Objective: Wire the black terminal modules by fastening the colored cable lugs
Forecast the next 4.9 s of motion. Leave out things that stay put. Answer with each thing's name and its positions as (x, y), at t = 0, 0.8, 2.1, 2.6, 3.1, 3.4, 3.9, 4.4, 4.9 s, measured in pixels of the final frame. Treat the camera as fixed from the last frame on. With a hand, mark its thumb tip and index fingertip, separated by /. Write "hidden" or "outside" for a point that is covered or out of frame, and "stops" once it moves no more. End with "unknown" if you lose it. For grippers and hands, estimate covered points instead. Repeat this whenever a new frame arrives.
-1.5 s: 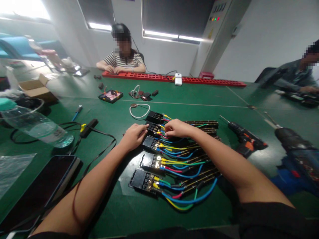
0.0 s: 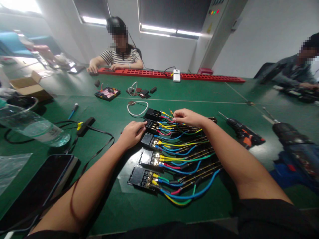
red cable with lug: (165, 133) (165, 133) (159, 133) (159, 131) stops
left hand: (145, 129)/(146, 129) (145, 129)/(146, 130) (145, 129)/(145, 129) (150, 126)/(149, 127) (152, 121)/(150, 119) (151, 122)/(150, 119) (149, 121)/(150, 120) (153, 125)/(153, 123) (155, 128)/(155, 126)
right hand: (172, 121)/(177, 121) (168, 127)/(169, 128) (161, 134)/(162, 135) (161, 132)/(161, 133) (162, 133)/(160, 133) (161, 133)/(161, 135) (160, 132)/(161, 134) stops

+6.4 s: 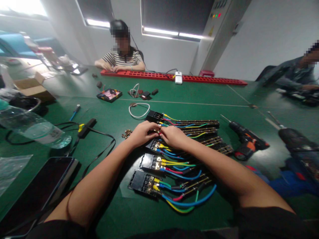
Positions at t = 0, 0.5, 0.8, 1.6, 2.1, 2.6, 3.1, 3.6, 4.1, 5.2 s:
red cable with lug: (160, 132) (161, 132) (161, 133) (161, 134) (161, 134) (160, 134) (160, 134) (161, 134) (163, 136) (165, 138)
left hand: (158, 135)/(161, 129) (154, 133)/(155, 133) (153, 131)/(153, 133) (151, 131)/(157, 132) stops
right hand: (161, 134)/(162, 134) (161, 133)/(163, 133) (161, 133)/(162, 133) (160, 134)/(162, 133) (160, 133)/(162, 133) (160, 133)/(162, 134) (160, 133)/(162, 134) (160, 134)/(162, 134) (164, 135)/(164, 135) (165, 129)/(166, 131)

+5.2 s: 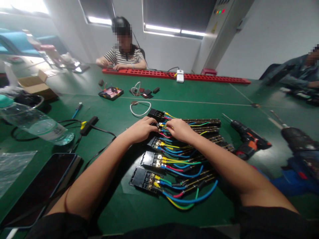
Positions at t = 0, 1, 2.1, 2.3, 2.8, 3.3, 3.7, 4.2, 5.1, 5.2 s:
left hand: (151, 129)/(159, 132) (131, 124)/(136, 122) (135, 131)/(132, 127) (135, 131)/(133, 129) (135, 131)/(133, 130) (135, 130)/(133, 130) (135, 130)/(133, 130) (135, 131)/(134, 130) (136, 128)/(134, 128) (136, 127)/(134, 128)
right hand: (166, 127)/(167, 129) (168, 127)/(167, 129) (170, 127)/(169, 129) (168, 128)/(168, 131) (170, 131)/(171, 130) (173, 131)/(175, 132) (175, 136)/(172, 138) (170, 129)/(170, 130) (165, 129)/(167, 131) (164, 128)/(167, 130)

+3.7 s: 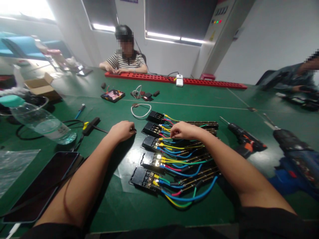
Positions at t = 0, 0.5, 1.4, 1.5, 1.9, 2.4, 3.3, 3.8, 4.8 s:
blue cable with yellow lug: (166, 134) (166, 134) (166, 134) (166, 134) (166, 134) (166, 134) (163, 128) stops
left hand: (135, 131)/(133, 131) (136, 132)/(134, 131) (136, 129)/(134, 129) (136, 128)/(134, 129) (139, 123)/(137, 124) (149, 120)/(148, 120) (155, 125)/(155, 123) stops
right hand: (174, 137)/(171, 139) (169, 131)/(169, 132) (165, 130)/(167, 132) (164, 130)/(166, 132) (164, 128)/(164, 130) (175, 125)/(165, 122) (164, 127)/(165, 129) stops

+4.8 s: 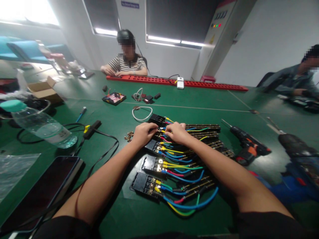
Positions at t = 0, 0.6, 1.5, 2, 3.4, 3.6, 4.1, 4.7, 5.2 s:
left hand: (157, 130)/(157, 128) (158, 130)/(159, 129) (159, 131)/(159, 131) (159, 131)/(160, 132) (152, 134)/(160, 130) stops

